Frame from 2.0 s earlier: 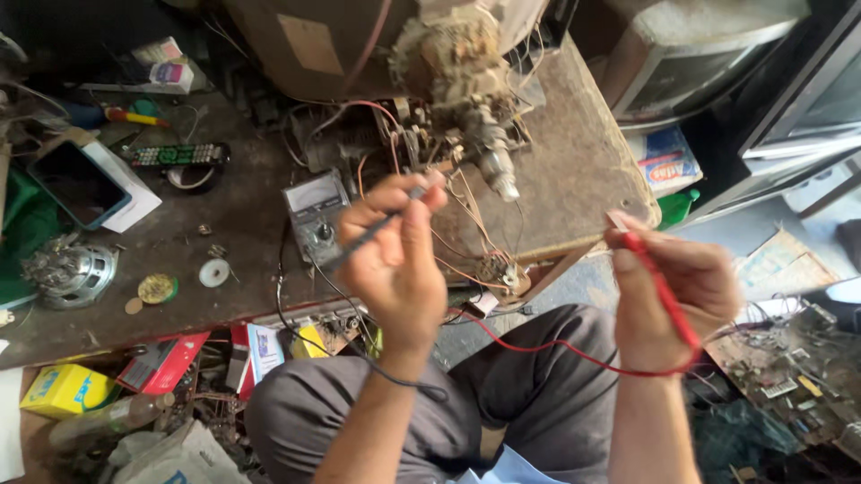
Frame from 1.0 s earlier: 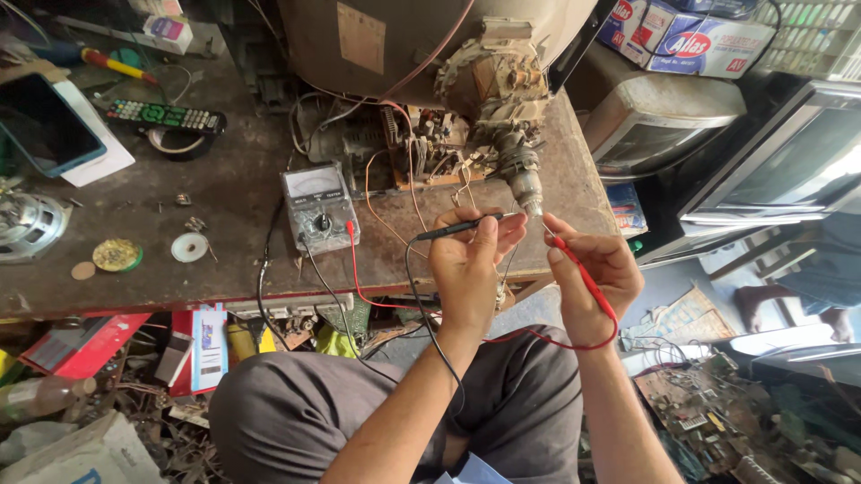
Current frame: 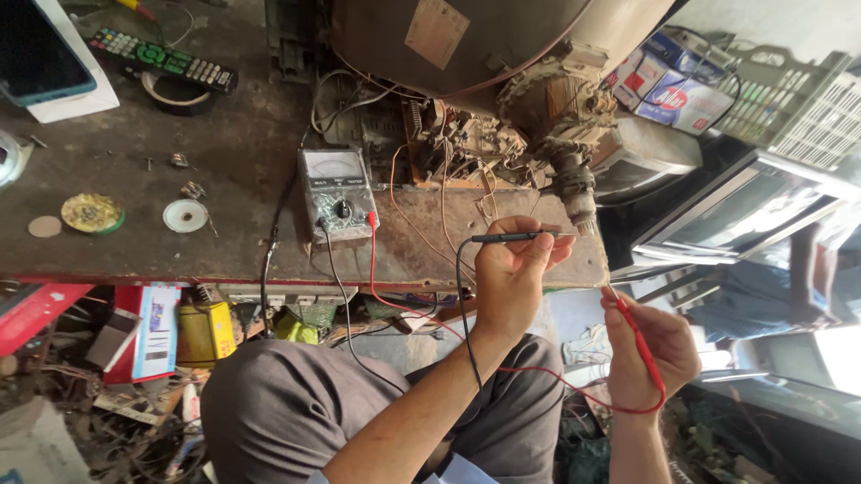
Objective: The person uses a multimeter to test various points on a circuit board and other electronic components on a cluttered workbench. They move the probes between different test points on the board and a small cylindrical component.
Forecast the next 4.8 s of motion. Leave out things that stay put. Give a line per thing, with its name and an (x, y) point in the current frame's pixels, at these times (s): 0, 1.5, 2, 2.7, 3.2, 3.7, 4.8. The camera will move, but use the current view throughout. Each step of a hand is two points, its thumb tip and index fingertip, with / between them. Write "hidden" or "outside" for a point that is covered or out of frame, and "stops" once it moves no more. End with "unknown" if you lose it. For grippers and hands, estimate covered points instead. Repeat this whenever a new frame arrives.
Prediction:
red multimeter probe: (638, 339) (562, 292) (565, 288) (562, 290) (563, 289) (565, 291) (558, 289)
black multimeter probe: (514, 237) (474, 222) (481, 221) (488, 227) (489, 229) (492, 231) (483, 229)
left hand: (547, 235)/(539, 225) (510, 226)/(503, 215) (516, 227)/(511, 217) (520, 234)/(516, 225) (522, 236)/(518, 227) (525, 237)/(521, 229) (515, 235)/(511, 227)
right hand: (613, 309)/(631, 308) (539, 263)/(556, 263) (541, 262)/(558, 262) (539, 262)/(553, 263) (539, 262)/(554, 265) (542, 265)/(557, 268) (537, 259)/(549, 263)

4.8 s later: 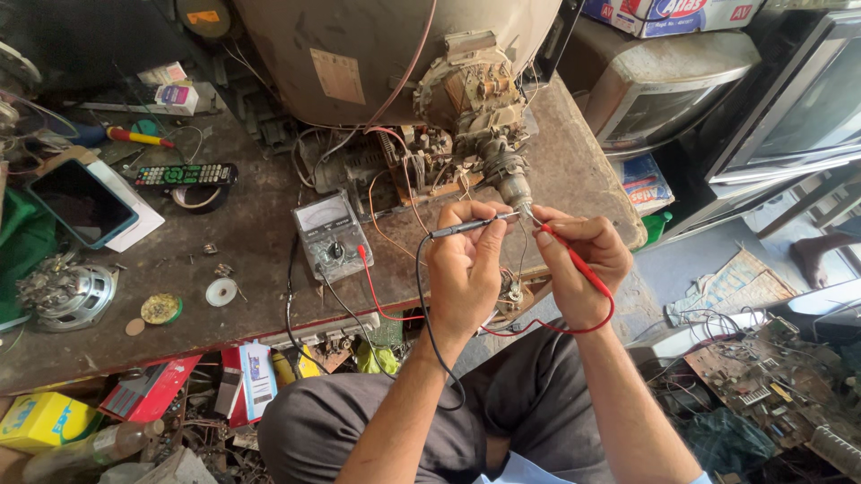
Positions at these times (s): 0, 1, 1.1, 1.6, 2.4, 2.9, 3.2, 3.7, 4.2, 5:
red multimeter probe: (576, 258) (577, 257) (577, 255) (579, 258) (556, 266) (555, 268) (588, 257) (566, 245) (559, 245) (567, 241)
black multimeter probe: (464, 226) (461, 227) (461, 226) (460, 228) (467, 227) (465, 227) (459, 232) (441, 241) stops
left hand: (499, 221)/(493, 214) (497, 222)/(491, 213) (498, 222)/(492, 213) (497, 224)/(490, 216) (503, 224)/(496, 216) (500, 224)/(493, 216) (495, 227)/(487, 218) (477, 234)/(468, 225) stops
right hand: (544, 234)/(556, 235) (545, 231)/(558, 232) (545, 230)/(557, 229) (547, 235)/(560, 236) (532, 240)/(544, 241) (531, 242)/(542, 243) (558, 236)/(567, 234) (537, 232)/(541, 220) stops

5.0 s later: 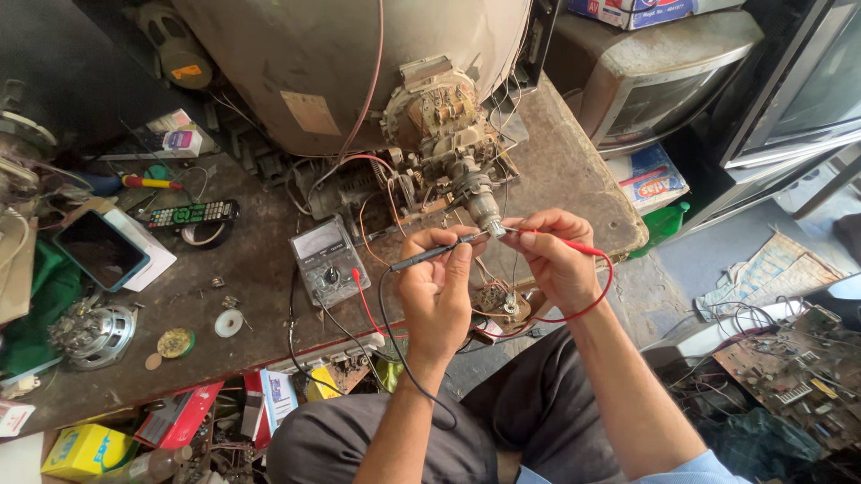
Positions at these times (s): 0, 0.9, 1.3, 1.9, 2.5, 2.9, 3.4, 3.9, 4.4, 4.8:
red multimeter probe: (560, 242) (549, 267) (542, 268) (564, 263) (581, 240) (582, 234) (587, 228) (585, 224) (593, 213) (584, 216)
black multimeter probe: (426, 254) (426, 252) (427, 252) (429, 252) (438, 249) (441, 249) (441, 248) (441, 249) (453, 234) (441, 240)
left hand: (464, 246)/(454, 237) (462, 243)/(455, 235) (463, 242)/(454, 235) (465, 243)/(456, 234) (476, 241)/(465, 233) (479, 240)/(469, 234) (478, 238)/(468, 232) (483, 240)/(474, 232) (487, 228)/(475, 219) (479, 228)/(469, 220)
right hand: (528, 235)/(528, 227) (522, 250)/(527, 245) (513, 245)/(519, 240) (532, 243)/(534, 239) (533, 231)/(529, 221) (532, 229)/(530, 218) (541, 225)/(539, 219) (548, 219)/(547, 213) (558, 203)/(559, 203) (550, 208)/(549, 201)

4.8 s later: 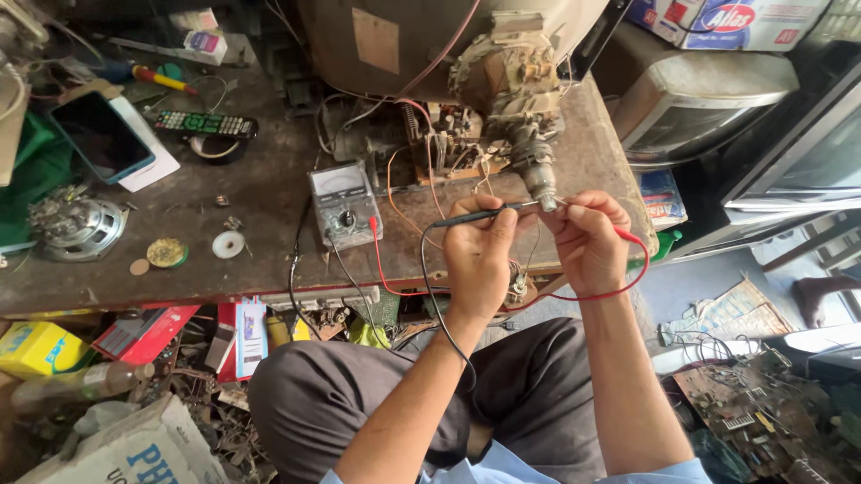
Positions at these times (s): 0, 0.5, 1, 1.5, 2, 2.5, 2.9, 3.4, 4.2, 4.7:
red multimeter probe: (608, 226) (636, 298) (577, 333) (544, 353) (548, 331) (536, 321) (542, 311) (501, 283) (535, 326) (508, 327)
black multimeter probe: (470, 216) (428, 258) (425, 328) (374, 321) (298, 227) (320, 228) (338, 228) (361, 229) (448, 305) (433, 288)
grey analog multimeter: (344, 206) (344, 206) (344, 206) (344, 206) (344, 206) (338, 202) (342, 226) (364, 237) stops
small brown circuit board with white socket: (519, 289) (519, 289) (519, 289) (519, 289) (510, 283) (507, 282) (516, 269) (474, 248) (481, 263) (458, 250)
left hand: (511, 212)/(502, 203) (460, 257)/(449, 246) (452, 326)/(453, 317) (407, 316)/(409, 307) (321, 210)/(334, 236) (373, 202)/(292, 179) (381, 230)/(292, 195) (369, 228)/(346, 217) (482, 296)/(475, 285) (463, 272)/(459, 267)
right hand: (576, 211)/(578, 204) (617, 269)/(609, 254) (553, 303)/(564, 293) (512, 328)/(528, 325) (506, 321)/(541, 299) (500, 313)/(524, 296) (506, 299)/(538, 290) (460, 274)/(499, 262) (502, 310)/(521, 302) (477, 316)/(491, 308)

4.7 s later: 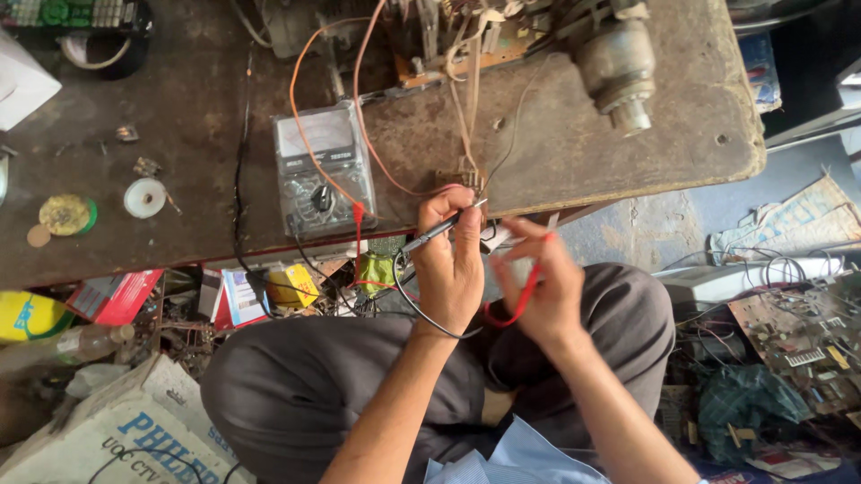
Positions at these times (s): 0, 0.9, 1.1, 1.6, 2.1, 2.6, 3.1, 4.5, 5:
red multimeter probe: (534, 273) (521, 202) (524, 199) (556, 255) (542, 210) (537, 213) (536, 212) (523, 213) (536, 207)
black multimeter probe: (433, 231) (438, 250) (450, 223) (439, 181) (435, 185) (422, 196) (443, 196) stops
small brown circuit board with white socket: (460, 187) (492, 174) (479, 167) (468, 160) (466, 157) (460, 160) (470, 164) stops
left hand: (473, 208)/(467, 199) (480, 232)/(467, 222) (492, 213)/(479, 197) (477, 178)/(469, 174) (470, 176)/(465, 160) (459, 193)/(450, 185) (479, 184)/(468, 170) (483, 189)/(474, 170) (480, 177)/(471, 162)
right hand: (494, 258)/(512, 250) (486, 209)/(531, 176) (495, 197)/(523, 179) (528, 227)/(541, 220) (512, 199)/(517, 182) (511, 205)/(511, 188) (510, 204)/(517, 192) (504, 194)/(516, 197) (513, 188)/(526, 175)

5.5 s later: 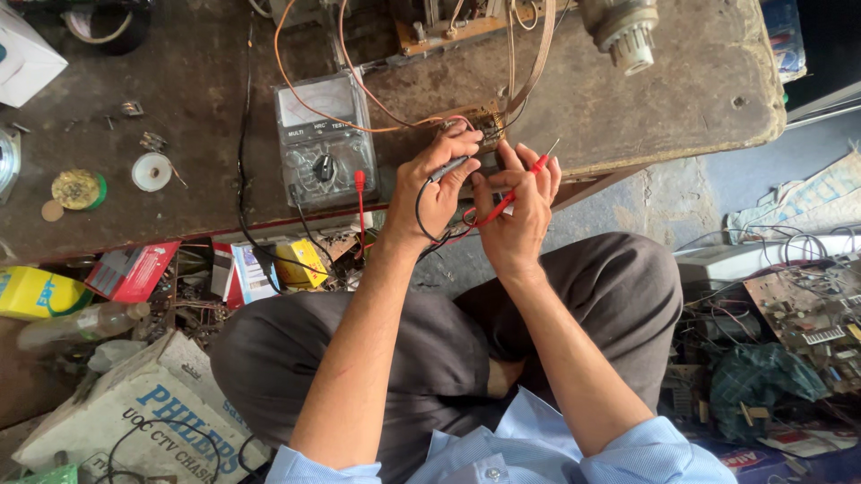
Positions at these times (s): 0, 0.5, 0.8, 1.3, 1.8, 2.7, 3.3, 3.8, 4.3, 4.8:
red multimeter probe: (515, 192) (516, 194) (519, 191) (560, 193) (529, 175) (521, 177) (522, 177) (520, 174) (519, 173) (562, 186)
right hand: (474, 171)/(497, 172) (476, 178)/(498, 180) (478, 179)/(499, 175) (527, 182)/(536, 172) (500, 179)/(508, 165) (483, 195)/(501, 156) (481, 195)/(498, 147) (480, 195)/(496, 156) (480, 196)/(497, 165) (535, 151)/(532, 131)

